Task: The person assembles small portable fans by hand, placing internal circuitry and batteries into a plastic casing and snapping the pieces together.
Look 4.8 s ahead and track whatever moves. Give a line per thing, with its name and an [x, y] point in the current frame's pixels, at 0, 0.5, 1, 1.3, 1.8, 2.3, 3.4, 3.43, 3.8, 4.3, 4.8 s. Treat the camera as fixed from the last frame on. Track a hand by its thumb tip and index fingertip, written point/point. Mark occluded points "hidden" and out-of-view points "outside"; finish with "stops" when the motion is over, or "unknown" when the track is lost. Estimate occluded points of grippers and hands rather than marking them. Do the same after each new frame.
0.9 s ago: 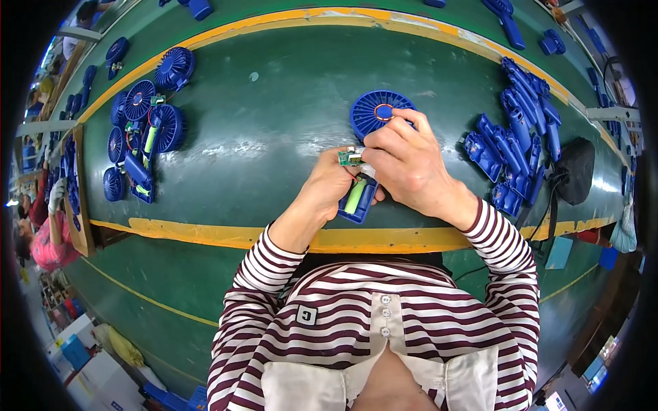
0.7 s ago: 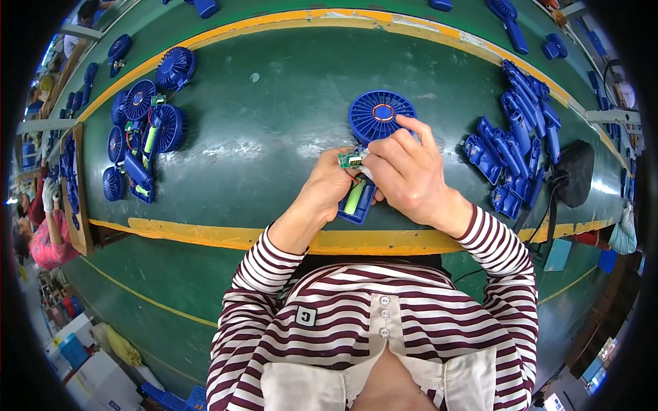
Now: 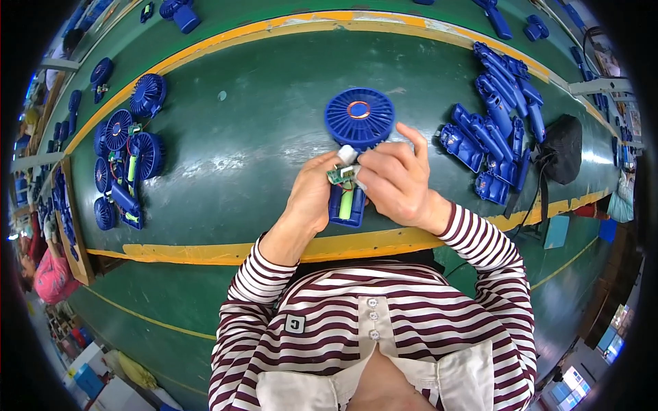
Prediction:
blue portable fan with open handle and green battery: [354, 152] [356, 148] [358, 152] [359, 153] [359, 150] [358, 152] [361, 160] stops
small green circuit board: [342, 175] [357, 176] [361, 148] [361, 152] [363, 154] [361, 160] [361, 174] stops
left hand: [342, 152]/[357, 152] [345, 152]/[359, 148] [338, 141]/[364, 142] [340, 142]/[365, 143] [345, 142]/[364, 149] [343, 149]/[360, 149] [365, 189]/[370, 169] [365, 191]/[370, 169] [364, 193]/[371, 167] [366, 197]/[374, 171] [368, 193]/[372, 175]
right hand: [367, 185]/[361, 171] [375, 183]/[374, 174] [388, 159]/[379, 149] [392, 159]/[381, 152] [394, 159]/[380, 152] [388, 168]/[379, 160] [381, 185]/[384, 177] [381, 187]/[384, 178] [382, 189]/[381, 177] [384, 193]/[385, 184] [383, 186]/[385, 179]

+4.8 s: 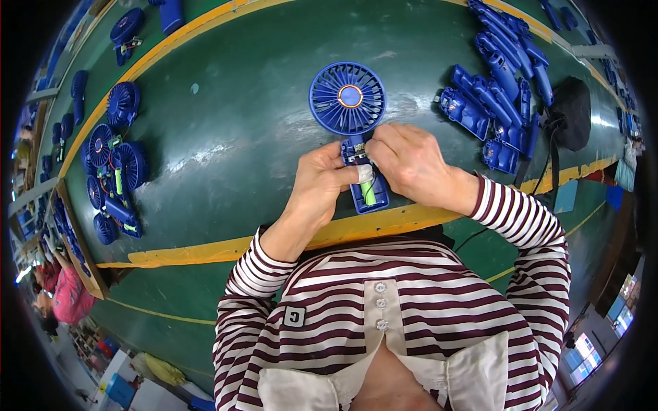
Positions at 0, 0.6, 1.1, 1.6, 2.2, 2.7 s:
blue portable fan with open handle and green battery: [356, 139] [353, 135] [334, 130] [330, 136] [336, 137] [349, 143]
left hand: [364, 172]/[367, 151] [357, 144]/[363, 142] [342, 140]/[350, 130] [341, 147]/[344, 133] [341, 147]/[347, 137] [353, 151]/[362, 143]
right hand: [381, 163]/[382, 156] [379, 157]/[381, 149] [391, 166]/[383, 130] [385, 179]/[371, 148] [392, 184]/[376, 163] [469, 136]/[468, 112]

